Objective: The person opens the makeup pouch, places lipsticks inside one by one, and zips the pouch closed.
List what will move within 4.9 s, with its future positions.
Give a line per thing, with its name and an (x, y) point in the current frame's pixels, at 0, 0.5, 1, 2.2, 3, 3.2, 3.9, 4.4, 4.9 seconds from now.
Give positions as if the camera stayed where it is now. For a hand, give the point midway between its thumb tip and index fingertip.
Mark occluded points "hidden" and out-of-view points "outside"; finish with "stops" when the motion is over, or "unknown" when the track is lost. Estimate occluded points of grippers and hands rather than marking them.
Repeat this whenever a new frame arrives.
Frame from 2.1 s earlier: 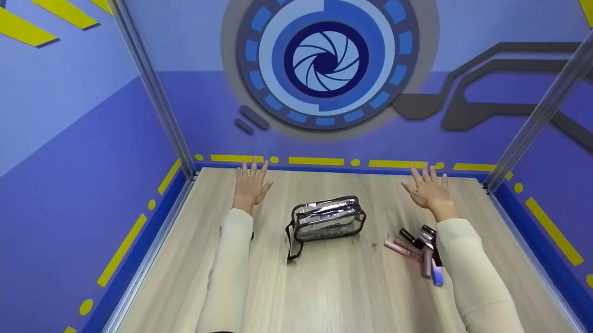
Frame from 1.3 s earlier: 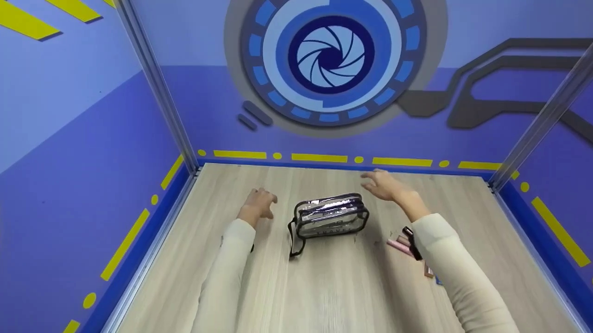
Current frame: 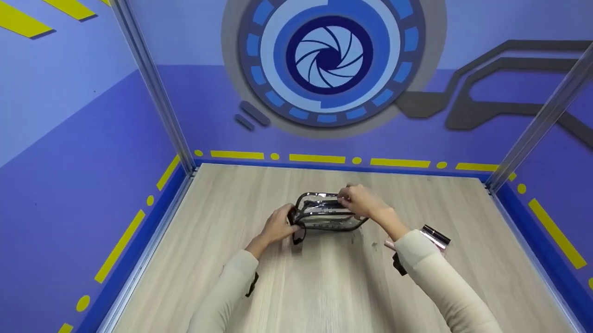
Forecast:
left hand: (302, 223) (316, 210) (318, 210) (314, 212) (306, 220) (302, 215) (312, 227) (310, 222) (308, 221)
right hand: (342, 203) (327, 198) (325, 207) (331, 197) (329, 199) (326, 205) (320, 209) (323, 206) (324, 206)

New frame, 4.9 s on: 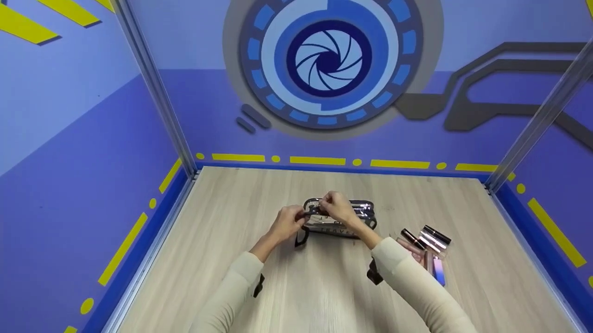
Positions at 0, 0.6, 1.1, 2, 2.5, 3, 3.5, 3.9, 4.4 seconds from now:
left hand: (309, 222) (308, 225) (308, 224) (303, 218) (317, 210) (316, 208) (317, 207) (316, 202) (315, 201)
right hand: (325, 206) (328, 211) (332, 208) (363, 204) (363, 205) (369, 206) (371, 213) (366, 219) (365, 225)

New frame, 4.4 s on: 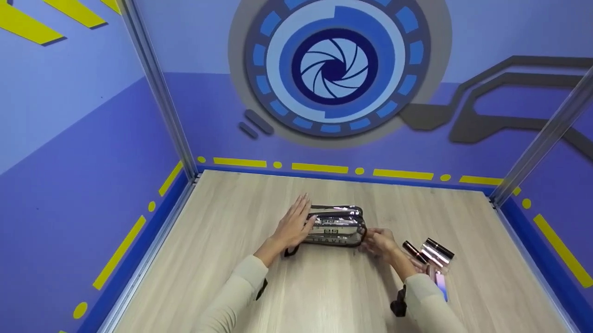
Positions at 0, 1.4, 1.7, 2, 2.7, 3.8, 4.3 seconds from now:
pink lip gloss tube: hidden (399, 263) (397, 263) (396, 260) (372, 209) (342, 223) hidden
right hand: (366, 236) (399, 263) (397, 261) (397, 258) (377, 210) (345, 222) (343, 224)

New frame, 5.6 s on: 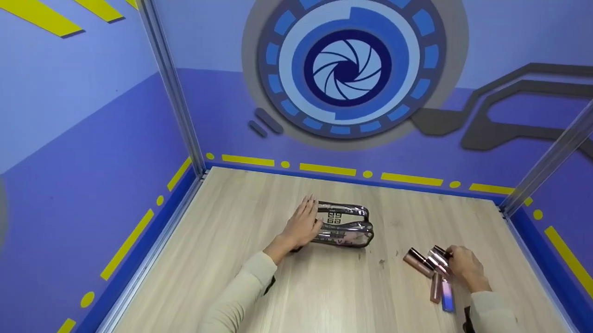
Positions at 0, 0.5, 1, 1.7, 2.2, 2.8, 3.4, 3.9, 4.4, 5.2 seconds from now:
black lipstick: hidden (445, 250) (438, 225) (367, 211) (347, 225) hidden hidden hidden hidden hidden
metallic rose-silver lipstick: (440, 257) (440, 257) (440, 257) (440, 257) (440, 257) (440, 257) (440, 257) (440, 256) (440, 255) (399, 214)

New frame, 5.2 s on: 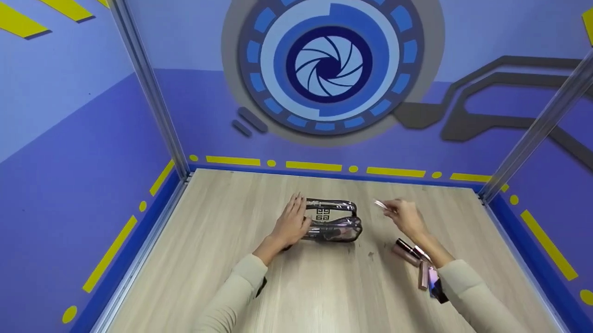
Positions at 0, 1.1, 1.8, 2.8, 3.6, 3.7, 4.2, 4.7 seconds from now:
metallic rose-silver lipstick: (385, 207) (342, 217) (340, 224) hidden hidden hidden hidden hidden
metallic rose-silver lipstick: (423, 255) (423, 255) (423, 255) (423, 255) (423, 249) (422, 246) (408, 216) (399, 201)
right hand: (385, 211) (341, 220) (344, 221) (431, 258) (428, 255) (428, 253) (411, 225) (401, 205)

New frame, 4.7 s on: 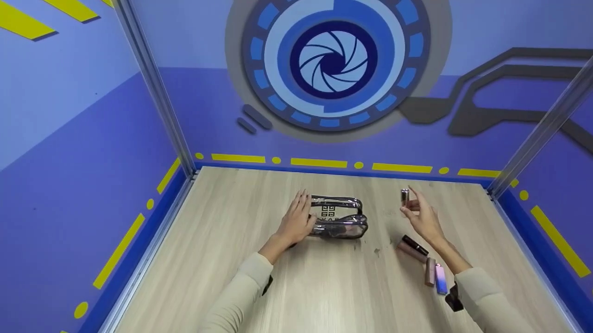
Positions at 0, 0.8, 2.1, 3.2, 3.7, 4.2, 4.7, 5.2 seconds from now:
metallic rose-silver lipstick: (405, 198) (356, 198) (334, 220) hidden hidden hidden hidden hidden
black lipstick with gold band: (414, 245) (414, 245) (414, 245) (414, 245) (414, 245) (412, 244) (414, 220) (375, 201)
right hand: (407, 201) (357, 201) (336, 225) (397, 217) (415, 241) (413, 247) (412, 224) (377, 202)

